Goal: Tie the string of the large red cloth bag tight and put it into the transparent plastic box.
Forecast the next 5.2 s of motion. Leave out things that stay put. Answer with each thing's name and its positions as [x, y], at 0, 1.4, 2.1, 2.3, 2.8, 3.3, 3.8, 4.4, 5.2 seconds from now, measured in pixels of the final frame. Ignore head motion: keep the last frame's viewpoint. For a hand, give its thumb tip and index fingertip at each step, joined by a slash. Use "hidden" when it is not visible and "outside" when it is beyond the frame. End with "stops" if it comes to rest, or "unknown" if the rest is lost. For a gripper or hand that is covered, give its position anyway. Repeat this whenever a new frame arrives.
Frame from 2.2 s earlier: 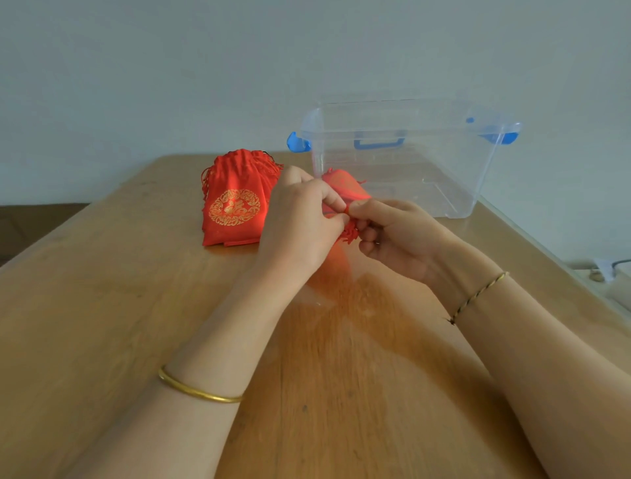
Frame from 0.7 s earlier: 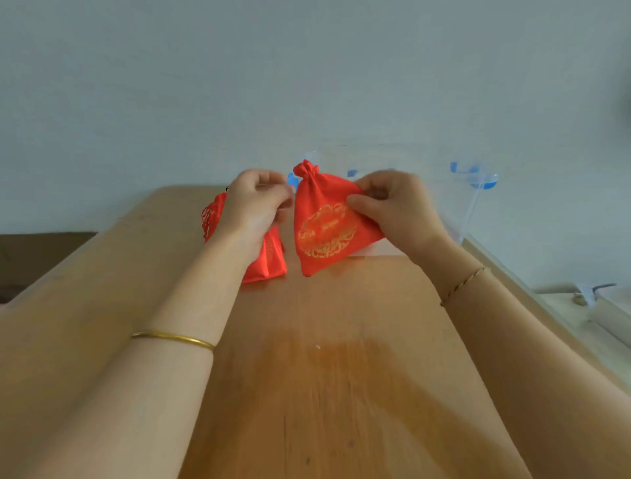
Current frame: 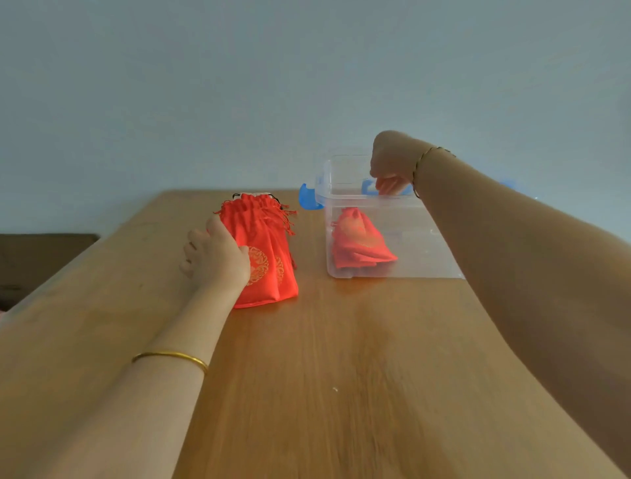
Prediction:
red drawstring cloth bag with gold emblem: [256, 255] [371, 355] [362, 363] [367, 388] [374, 425] [366, 395] [370, 406] [363, 393] [367, 404]
left hand: [242, 243]/[210, 218] [287, 272]/[302, 262] [243, 266]/[239, 276] [243, 229]/[244, 252] [368, 296]/[372, 282] [357, 288]/[372, 304] [348, 283]/[360, 290] [337, 294]/[351, 286] [350, 287]/[359, 281]
right hand: [375, 171]/[375, 168] [408, 275]/[407, 280] [438, 255]/[444, 271] [437, 242]/[435, 261] [389, 238]/[375, 271] [376, 281]/[363, 293] [368, 284]/[366, 298] [346, 308]/[356, 285] [361, 288]/[355, 296]

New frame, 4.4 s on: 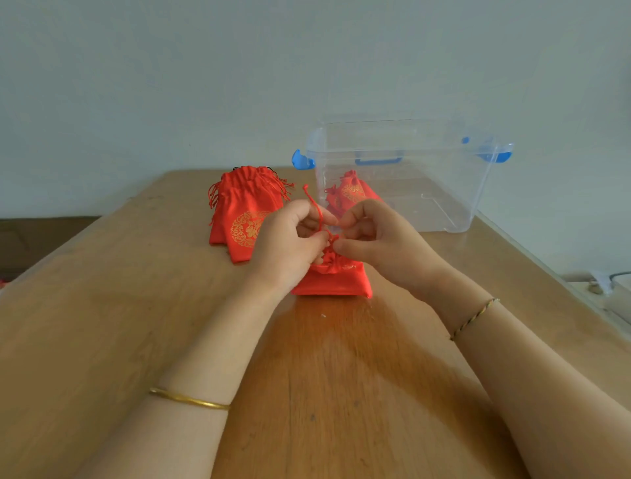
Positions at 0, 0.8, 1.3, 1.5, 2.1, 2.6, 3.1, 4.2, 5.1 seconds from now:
red drawstring cloth bag with gold emblem: [334, 277] [336, 282] [330, 272] [329, 271] [337, 280] [341, 288] [339, 286] [340, 283] [334, 279]
left hand: [324, 234]/[335, 223] [335, 226]/[343, 220] [318, 203]/[329, 198] [303, 193]/[323, 209] [317, 201]/[328, 223] [344, 236]/[346, 247] [330, 233]/[332, 237] [346, 227]/[349, 223] [303, 223]/[304, 228]
right hand: [332, 245]/[341, 225] [346, 228]/[339, 232] [378, 211]/[373, 218] [383, 209]/[386, 214] [377, 216]/[379, 217] [351, 206]/[334, 231] [323, 254]/[336, 240] [344, 237]/[347, 247] [357, 234]/[362, 239]

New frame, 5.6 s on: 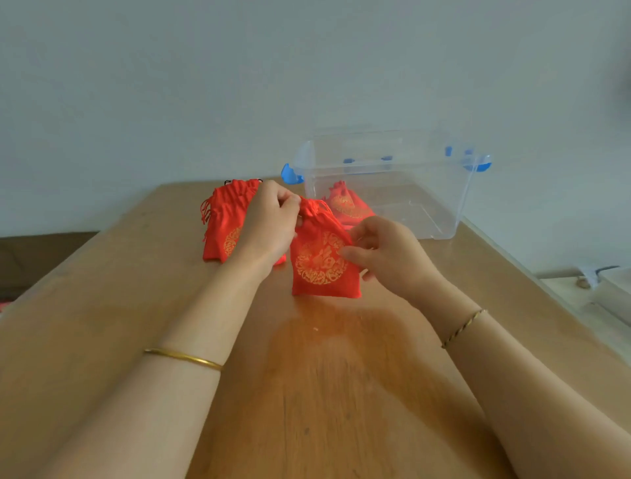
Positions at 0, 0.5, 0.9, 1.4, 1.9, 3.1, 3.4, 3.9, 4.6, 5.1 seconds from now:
red drawstring cloth bag with gold emblem: [322, 254] [351, 115] [342, 206] stops
red drawstring cloth bag with gold emblem: [232, 226] [232, 226] [232, 226] [232, 226] [247, 236] [337, 303] [332, 297] [329, 282] [339, 327] [341, 327]
left hand: [292, 193]/[298, 202] [279, 151]/[280, 147] [251, 185]/[250, 177] [243, 208]/[233, 193] [247, 213]/[233, 189] [292, 262]/[299, 248] [280, 249]/[283, 254] [245, 231]/[256, 251] [311, 238]/[319, 233] [316, 247]/[325, 254]
right hand: [340, 252]/[346, 243] [377, 111]/[373, 112] [347, 153]/[350, 148] [333, 161]/[321, 168] [312, 233]/[311, 225] [381, 248]/[374, 251] [380, 239]/[381, 247] [410, 228]/[413, 230] [355, 203]/[349, 218] [338, 227]/[329, 245]

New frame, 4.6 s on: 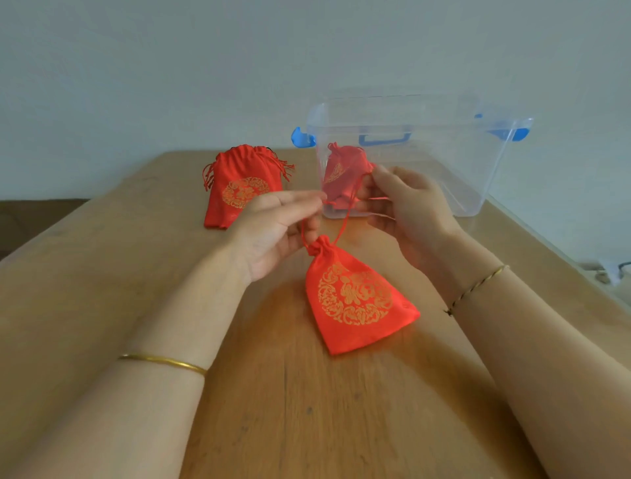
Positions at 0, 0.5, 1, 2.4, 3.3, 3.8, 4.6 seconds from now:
red drawstring cloth bag with gold emblem: [353, 295] [357, 296] [357, 287] [339, 289] [335, 276] [336, 274] [315, 289]
left hand: [322, 204]/[331, 199] [327, 216]/[336, 223] [322, 221]/[326, 214] [327, 211]/[334, 199] [297, 197]/[317, 209] [270, 189]/[276, 229] [337, 230]/[339, 219]
right hand: [373, 166]/[365, 182] [351, 194]/[340, 214] [337, 220]/[339, 235] [335, 215]/[339, 221] [365, 213]/[366, 217] [395, 214]/[382, 207] [360, 190]/[356, 182]

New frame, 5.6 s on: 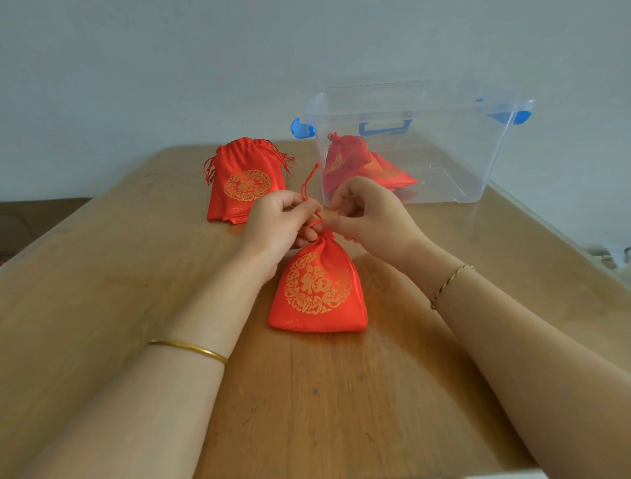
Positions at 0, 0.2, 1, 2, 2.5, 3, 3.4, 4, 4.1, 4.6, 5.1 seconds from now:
red drawstring cloth bag with gold emblem: [318, 282] [322, 283] [339, 275] [328, 256] [340, 150] [354, 151] stops
red drawstring cloth bag with gold emblem: [247, 181] [247, 181] [247, 181] [247, 181] [247, 181] [247, 181] [251, 130] [351, 238] [352, 240] [348, 247] [350, 254]
left hand: [312, 203]/[320, 211] [311, 203]/[313, 213] [332, 219]/[332, 210] [301, 198]/[299, 202] [269, 145]/[274, 139] [248, 183]/[211, 177] [259, 166]/[262, 163] [319, 184]/[320, 195] [310, 184]/[307, 199] [279, 206]/[293, 200] [270, 197]/[266, 218]
right hand: [323, 222]/[334, 209] [318, 229]/[326, 213] [337, 217]/[339, 226] [338, 214]/[354, 227] [345, 126]/[343, 114] [378, 79]/[378, 84] [368, 102]/[356, 116] [354, 205]/[350, 194] [357, 206]/[353, 196] [388, 210]/[373, 199] [399, 190]/[409, 217]

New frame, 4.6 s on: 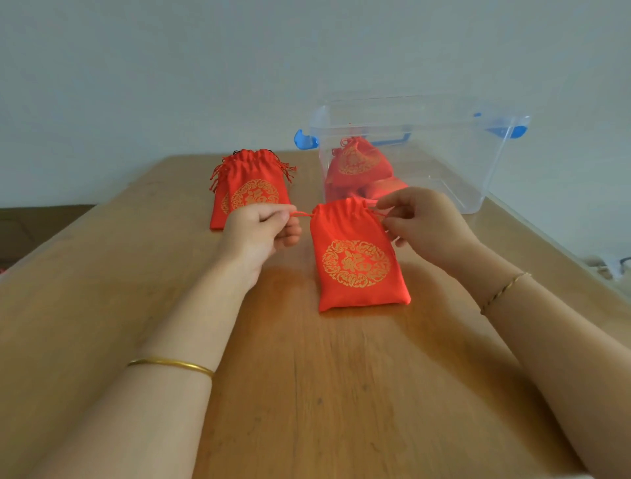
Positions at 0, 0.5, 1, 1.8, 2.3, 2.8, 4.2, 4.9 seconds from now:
red drawstring cloth bag with gold emblem: [356, 257] [357, 264] [345, 243] [333, 256] [335, 262] [341, 266] [321, 264] [328, 271]
left hand: [283, 215]/[297, 210] [274, 206]/[270, 227] [240, 167]/[249, 189] [311, 187]/[324, 195] [310, 189]/[322, 192] [308, 202]/[319, 180] [314, 197]/[320, 199] [308, 200]/[316, 206]
right hand: [389, 221]/[375, 209] [401, 201]/[411, 227] [431, 188]/[435, 192] [323, 184]/[315, 203] [325, 182]/[325, 201] [324, 194]/[306, 197] [353, 174]/[351, 192] [325, 212]/[325, 204]

